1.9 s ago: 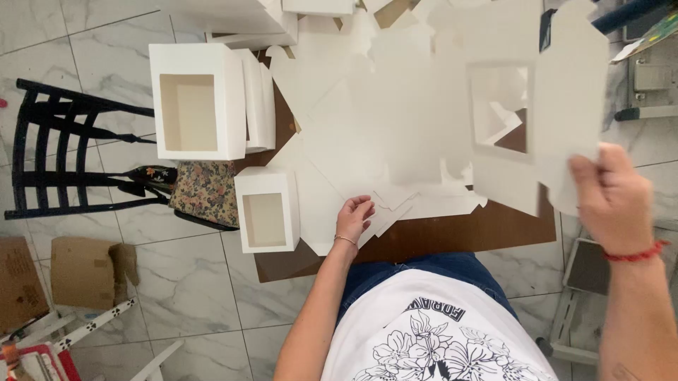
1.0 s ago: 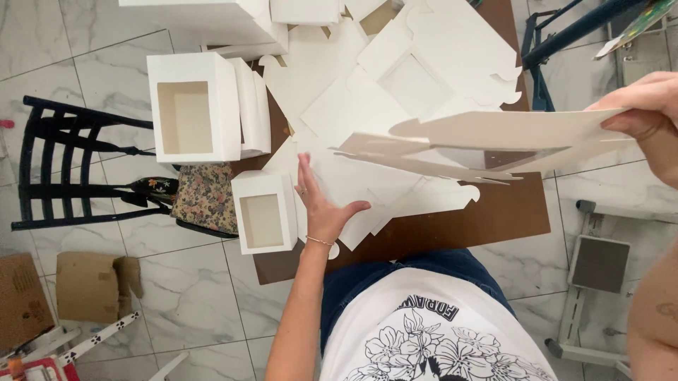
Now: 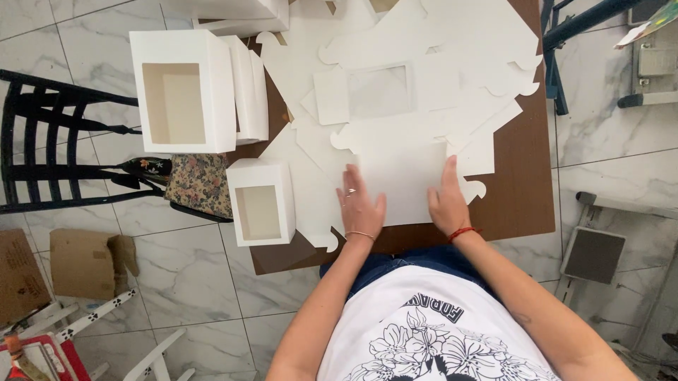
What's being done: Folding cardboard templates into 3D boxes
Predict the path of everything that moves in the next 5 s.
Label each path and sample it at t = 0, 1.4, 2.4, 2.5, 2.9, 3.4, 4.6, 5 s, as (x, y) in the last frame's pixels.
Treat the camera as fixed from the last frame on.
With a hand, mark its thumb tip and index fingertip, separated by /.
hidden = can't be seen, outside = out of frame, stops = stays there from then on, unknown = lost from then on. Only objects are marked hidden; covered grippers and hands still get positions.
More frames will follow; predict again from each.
white cardboard window box template: (390, 127) (385, 120) (387, 116) (382, 115) (384, 124) (380, 126) (384, 121) (392, 121)
left hand: (382, 199)/(353, 168) (367, 214)/(370, 201) (360, 178)/(351, 171) (369, 175)/(353, 188) (455, 180)/(434, 170) (420, 178)/(425, 168) (338, 190)/(337, 183) (367, 179)/(366, 177)
right hand: (433, 191)/(447, 159) (420, 223)/(411, 199) (411, 174)/(424, 162) (418, 170)/(427, 168) (421, 214)/(433, 208) (425, 214)/(432, 210) (356, 209)/(365, 210) (379, 200)/(390, 207)

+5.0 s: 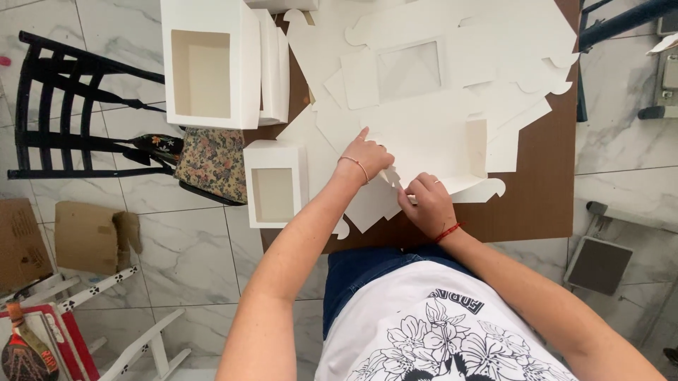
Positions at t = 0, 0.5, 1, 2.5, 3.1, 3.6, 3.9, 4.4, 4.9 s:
left hand: (385, 169)/(384, 167) (418, 173)/(414, 172) (424, 177)/(415, 179) (360, 164)/(343, 149) (374, 182)/(375, 168) (363, 207)/(358, 200) (383, 213)/(377, 191) (381, 206)/(387, 191) (377, 172)/(376, 172)
right hand: (399, 190)/(410, 198) (405, 187)/(423, 190) (416, 190)/(428, 191) (470, 162)/(480, 154) (450, 178)/(451, 164) (462, 193)/(469, 187) (442, 210)/(449, 184) (444, 214)/(438, 193) (441, 179)/(442, 172)

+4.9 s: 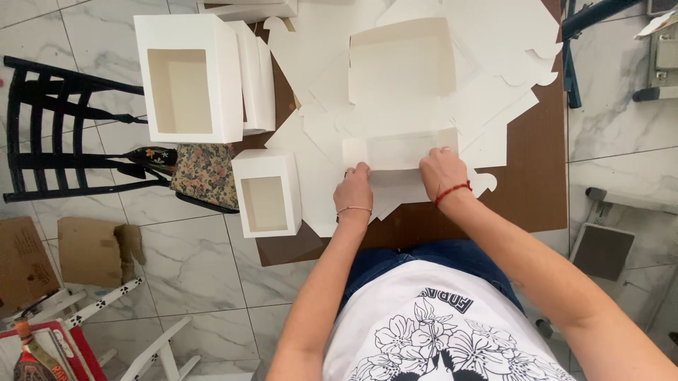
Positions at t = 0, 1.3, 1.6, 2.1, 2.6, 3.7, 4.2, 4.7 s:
white cardboard window box template: (403, 106) (444, 128) (440, 147) (438, 165) (428, 196) (399, 165) (389, 165) (381, 168)
left hand: (366, 176)/(365, 176) (435, 105)/(392, 62) (427, 98)/(429, 88) (409, 128)/(435, 136) (451, 156)/(449, 166) (453, 197)/(451, 191) (446, 174)/(448, 175) (447, 164)/(443, 152)
right hand: (431, 179)/(432, 172) (559, 147)/(538, 138) (547, 155)/(559, 86) (526, 104)/(514, 112) (486, 135)/(474, 151) (486, 158)/(484, 158) (454, 159)/(464, 143) (449, 167)/(446, 148)

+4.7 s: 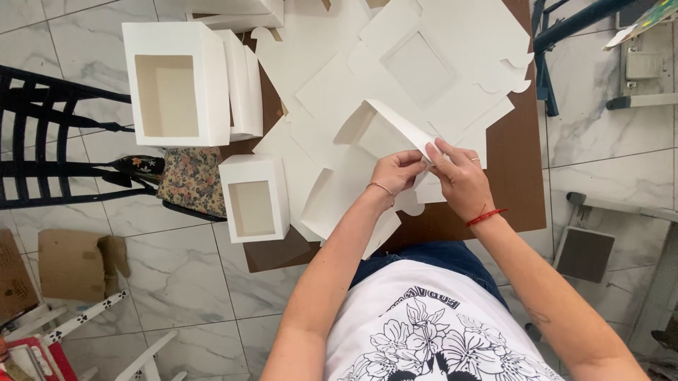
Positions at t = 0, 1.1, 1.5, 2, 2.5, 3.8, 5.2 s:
white cardboard window box template: (366, 169) (350, 169) (366, 161) (374, 158) (376, 158) (369, 197) (370, 211)
left hand: (429, 164)/(425, 153) (384, 188)/(374, 188) (316, 176)/(306, 163) (338, 172)/(330, 162) (372, 185)/(355, 156) (407, 207)/(396, 211) (414, 214)/(406, 212)
right hand: (431, 167)/(427, 149) (402, 185)/(408, 175) (419, 168)/(424, 160) (403, 169)/(408, 150) (408, 159)/(406, 156) (409, 193)/(410, 186) (409, 223)/(419, 209)

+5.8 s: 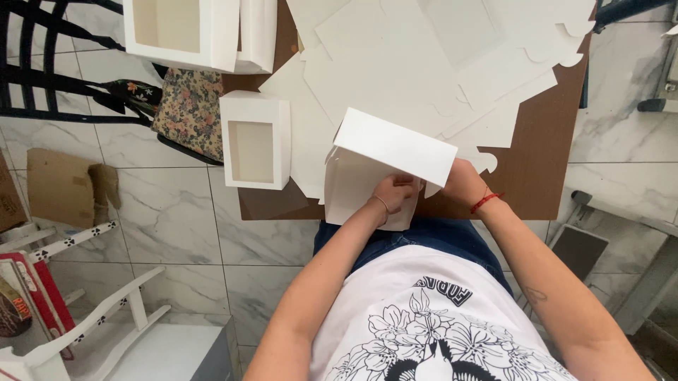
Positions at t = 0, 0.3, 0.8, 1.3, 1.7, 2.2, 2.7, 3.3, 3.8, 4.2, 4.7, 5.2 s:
white cardboard window box template: (387, 164) (385, 158) (380, 163) (381, 137) (380, 122) (381, 139) (389, 107) (386, 105) (389, 105) (396, 109) (384, 126) (390, 143)
left hand: (421, 187)/(407, 178) (407, 203)/(400, 180) (398, 191)/(388, 184) (403, 168)/(394, 175) (406, 153)/(400, 155) (404, 156)/(403, 154) (360, 145)/(365, 145) (328, 129)/(334, 123) (330, 114)/(332, 110) (334, 115)/(336, 111) (317, 143)/(322, 128) (330, 157)/(335, 158)
right hand: (431, 179)/(430, 166) (423, 177)/(425, 166) (417, 180)/(424, 185) (430, 159)/(429, 156) (428, 151)/(431, 146) (416, 160)/(420, 150) (466, 123)/(462, 116) (373, 89)/(361, 82) (361, 86)/(359, 87) (367, 85)/(361, 90) (365, 100)/(359, 106) (381, 115)/(381, 121)

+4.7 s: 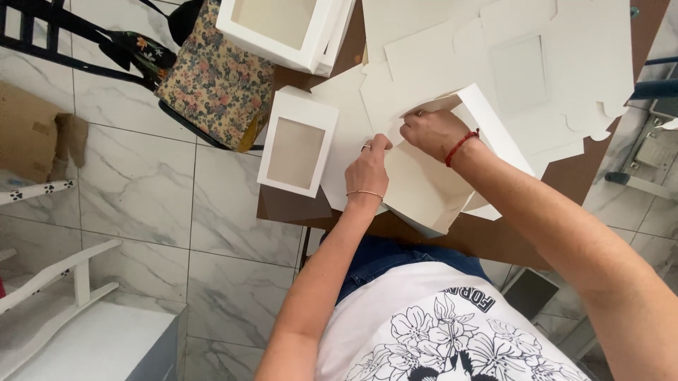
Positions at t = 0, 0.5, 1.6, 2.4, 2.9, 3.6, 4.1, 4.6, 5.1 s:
white cardboard window box template: (445, 164) (446, 181) (464, 200) (472, 186) (470, 189) (456, 181) (459, 180) (447, 177) (414, 177)
left hand: (374, 165)/(385, 152) (382, 181)/(389, 184) (406, 177)/(414, 175) (424, 187)/(403, 135) (404, 197)/(436, 192) (396, 194)/(424, 191) (463, 235)/(472, 219) (456, 225)/(456, 226) (383, 208)/(345, 176)
right hand: (427, 134)/(420, 138) (439, 151)/(438, 157) (435, 168)/(427, 164) (497, 221)/(509, 194) (491, 233)/(478, 219) (468, 229)/(459, 215) (472, 211)/(519, 187) (474, 204)/(474, 199) (466, 204)/(469, 180)

